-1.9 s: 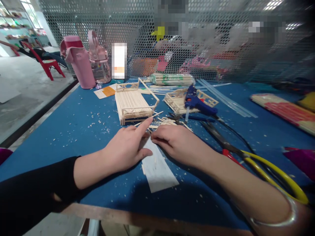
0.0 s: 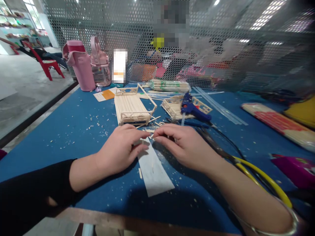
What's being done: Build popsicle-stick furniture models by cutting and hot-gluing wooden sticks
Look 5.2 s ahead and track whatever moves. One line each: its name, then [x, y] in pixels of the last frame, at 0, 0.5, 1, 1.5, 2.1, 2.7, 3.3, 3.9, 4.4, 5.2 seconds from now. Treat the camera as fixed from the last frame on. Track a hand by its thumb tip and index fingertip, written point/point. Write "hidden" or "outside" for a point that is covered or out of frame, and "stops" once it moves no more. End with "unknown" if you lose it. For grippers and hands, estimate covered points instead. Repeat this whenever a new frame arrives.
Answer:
left hand: [147, 146]/[151, 135] [148, 155]/[147, 116] [147, 156]/[148, 116] [147, 156]/[148, 117] [148, 154]/[149, 118] [145, 148]/[148, 119] [145, 149]/[149, 119] [145, 149]/[150, 120] [145, 148]/[150, 120] [149, 148]/[151, 125]
right hand: [155, 137]/[153, 143] [147, 139]/[149, 143] [148, 140]/[149, 143] [147, 140]/[148, 144] [155, 133]/[155, 138] unknown

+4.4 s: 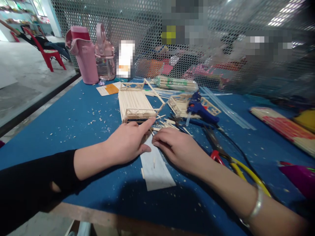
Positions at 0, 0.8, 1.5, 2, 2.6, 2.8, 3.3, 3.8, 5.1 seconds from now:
wooden stick bed model: [136, 103] [136, 103] [136, 103] [139, 103] [156, 104] [159, 108] [169, 115] [166, 115] [169, 116]
short cut wooden stick piece: hidden [163, 136] [162, 145] [167, 134] [183, 111] [187, 125] [177, 131] [166, 130] [166, 126]
left hand: [148, 146]/[155, 118] [152, 147]/[156, 123] [161, 144]/[164, 141] [142, 111]/[139, 100] [152, 106]/[153, 104] [163, 124]/[169, 123] [170, 124]/[168, 121] [169, 129]/[170, 128] [167, 125]/[169, 129]
right hand: [155, 140]/[154, 146] [161, 132]/[161, 138] [162, 143]/[158, 145] [164, 135]/[165, 137] [184, 112]/[178, 116] [189, 123]/[184, 125] [182, 131]/[175, 127] [176, 130]/[166, 127] [174, 129]/[173, 129]

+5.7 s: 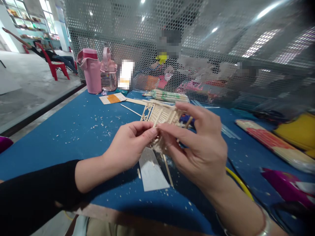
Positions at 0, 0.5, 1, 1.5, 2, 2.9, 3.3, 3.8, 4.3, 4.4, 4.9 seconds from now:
wooden stick bed model: [161, 122] [158, 122] [157, 105] [138, 113] stops
left hand: [160, 128]/[166, 132] [160, 141]/[172, 126] [153, 124]/[155, 103] [133, 120]/[144, 112] [146, 146]/[154, 131] [140, 144]/[153, 123] [139, 145]/[153, 121] [138, 145]/[153, 121] [149, 144]/[154, 134] [152, 140]/[153, 139] [153, 140]/[157, 139]

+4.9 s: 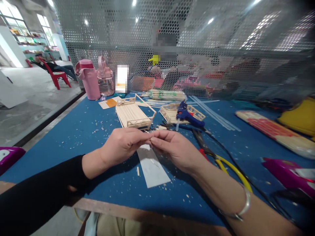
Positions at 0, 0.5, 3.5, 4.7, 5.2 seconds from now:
wooden stick bed model: [133, 114] [133, 114] [135, 122] stops
short cut wooden stick piece: [149, 140] [117, 107] [111, 116] stops
left hand: [148, 139]/[152, 138] [120, 108]/[122, 117] [131, 120]/[115, 122] stops
right hand: [149, 138]/[146, 141] [186, 119]/[184, 113] unknown

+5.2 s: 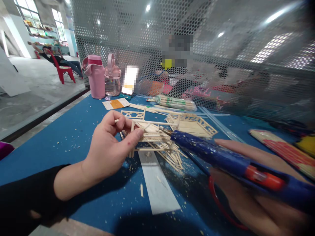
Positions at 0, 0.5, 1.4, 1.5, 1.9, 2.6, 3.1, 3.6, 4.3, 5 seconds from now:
wooden stick bed model: [149, 133] [149, 130] hidden hidden hidden [156, 136] [161, 144] [150, 138] [169, 140] [170, 142]
short cut wooden stick piece: [117, 121] [115, 119] hidden hidden hidden [196, 134] [188, 139] [183, 136] [181, 145] [173, 140]
left hand: [141, 129]/[121, 129] [139, 127]/[120, 127] [140, 128]/[130, 119] [139, 128]/[131, 115] [139, 122]/[132, 112] [149, 131]/[149, 123] [159, 128]/[151, 142] [152, 164]/[150, 150] [163, 133]/[156, 122] [165, 138]/[158, 125]

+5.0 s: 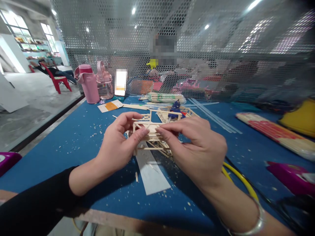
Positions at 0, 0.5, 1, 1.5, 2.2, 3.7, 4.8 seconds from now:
left hand: [148, 128]/[142, 119] [144, 123]/[135, 115] [141, 123]/[132, 112] [145, 134]/[139, 114] [144, 136]/[137, 115] [146, 133]/[136, 119] [143, 132]/[138, 120]
right hand: [159, 127]/[159, 130] [189, 123]/[182, 120] [165, 128]/[165, 134] [161, 134]/[161, 136] stops

